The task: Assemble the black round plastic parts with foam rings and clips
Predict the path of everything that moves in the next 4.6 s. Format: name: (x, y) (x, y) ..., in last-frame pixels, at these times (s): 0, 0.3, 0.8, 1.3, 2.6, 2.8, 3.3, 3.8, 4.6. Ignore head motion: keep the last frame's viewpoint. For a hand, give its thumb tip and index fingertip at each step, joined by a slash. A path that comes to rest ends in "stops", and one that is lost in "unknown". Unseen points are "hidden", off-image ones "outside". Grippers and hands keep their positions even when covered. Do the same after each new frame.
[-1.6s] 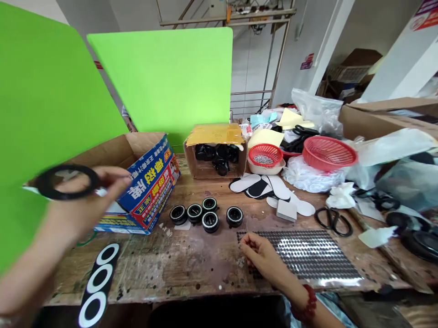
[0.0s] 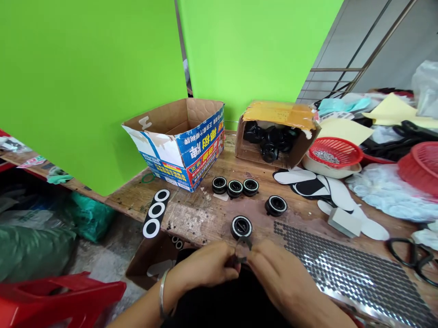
black foam ring: (243, 248) (261, 228) (249, 235) (246, 233) (247, 235) (246, 234) (172, 95) hidden hidden
black round plastic part: (241, 228) (241, 228) (245, 236) (245, 237) (247, 237) (246, 236) (172, 98) hidden hidden
left hand: (235, 274)/(235, 274) (237, 217)/(230, 217) (242, 227)/(235, 236) (242, 227)/(235, 235) (253, 231)/(244, 228) (253, 238)/(244, 231) (172, 102)/(171, 98) (188, 118)/(184, 118) (195, 316)/(201, 310)
right hand: (254, 264)/(248, 271) (271, 227)/(274, 239) (257, 232)/(257, 236) (253, 230)/(253, 234) (243, 221)/(250, 230) (249, 231)/(251, 230) (283, 256)/(286, 265) (259, 306)/(249, 274) outside

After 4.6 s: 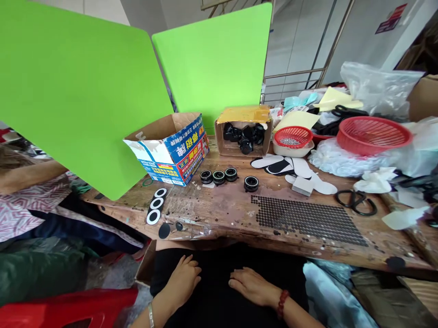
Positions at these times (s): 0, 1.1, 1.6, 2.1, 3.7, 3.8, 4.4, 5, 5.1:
black round plastic part: (251, 184) (251, 184) (247, 182) (229, 197) (224, 193) stops
black round plastic part: (206, 177) (206, 177) (206, 177) (206, 177) (214, 195) (214, 194) (210, 188) stops
black strip with white circles: (157, 205) (158, 198) (138, 235) (162, 237) hidden hidden hidden hidden hidden
black foam strip with white backing: (266, 161) (266, 161) (266, 161) (266, 161) hidden (263, 171) (232, 176) (212, 200) (209, 203)
left hand: (197, 278)/(202, 276) (163, 198)/(156, 195) (135, 239)/(130, 241) unknown

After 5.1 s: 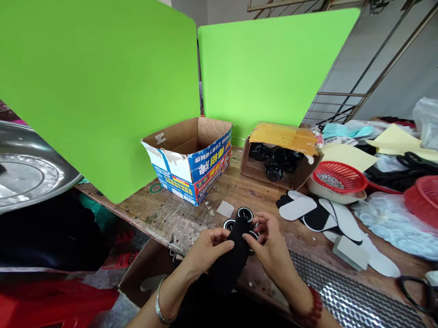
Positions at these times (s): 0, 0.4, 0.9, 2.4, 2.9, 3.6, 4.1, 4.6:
black foam strip with white backing: (231, 255) (230, 267) (235, 278) (233, 252) (233, 245) (228, 234) (227, 224) (227, 221)
black foam ring: hidden hidden (243, 240) (200, 264) (196, 255) (191, 244) (193, 240) (197, 258)
black foam ring: hidden hidden hidden hidden hidden (233, 255) (204, 267) (199, 284)
left hand: (240, 244)/(236, 245) (241, 250)/(246, 245) (254, 258)/(253, 251) (241, 238)/(235, 246) unknown
right hand: (246, 232)/(252, 219) (243, 238)/(240, 247) (245, 237)/(244, 247) (242, 242)/(238, 240) (246, 243)/(236, 235) (246, 252)/(248, 263) (217, 260)/(218, 251) (241, 235)/(236, 227)

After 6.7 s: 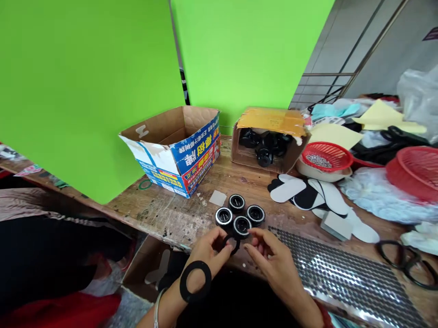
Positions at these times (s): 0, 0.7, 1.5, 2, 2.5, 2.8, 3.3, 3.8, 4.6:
black round plastic part: (224, 218) (224, 218) (216, 227) (220, 233) (226, 239) (229, 240) (229, 245) stops
black foam ring: (196, 282) (217, 278) (181, 241) (192, 255) (190, 269) (190, 266) (187, 270) stops
black foam ring: hidden hidden (181, 265) (186, 280) (192, 298) (192, 295) (189, 300) stops
black foam ring: (231, 243) (253, 253) (242, 228) (234, 236) (237, 237) (232, 239) (233, 244) (230, 244) (229, 244)
left hand: (236, 244)/(229, 246) (254, 252)/(251, 249) (217, 222)/(210, 223) (218, 230)/(217, 217) (218, 229)/(214, 237) (226, 234)/(220, 238) (223, 237)/(220, 249) (222, 236)/(220, 248) (226, 237)/(220, 243)
right hand: (247, 244)/(246, 235) (264, 246)/(266, 254) (249, 228)/(250, 235) (240, 232)/(239, 238) (243, 235)/(242, 238) (240, 237)/(240, 239) (241, 243)/(241, 247) (238, 242)/(239, 247) (238, 244)/(241, 254)

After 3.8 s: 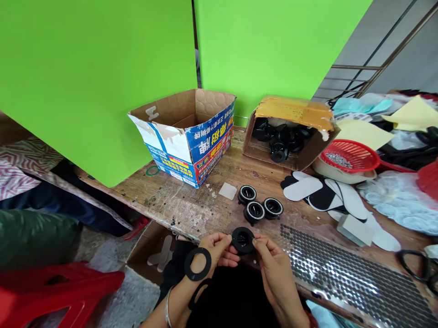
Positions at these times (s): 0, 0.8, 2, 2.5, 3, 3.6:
black round plastic part: (255, 212) (255, 212) (255, 212) (253, 211) (246, 225) (253, 224)
black foam ring: (198, 264) (201, 265) (207, 257) hidden hidden (202, 228)
black foam ring: (200, 294) (201, 294) hidden hidden hidden (219, 250)
right hand: (252, 238)/(252, 243) (252, 240)/(253, 251) (245, 229)/(245, 238) (258, 221)/(251, 216) (252, 234)/(246, 230) (227, 248)/(228, 254)

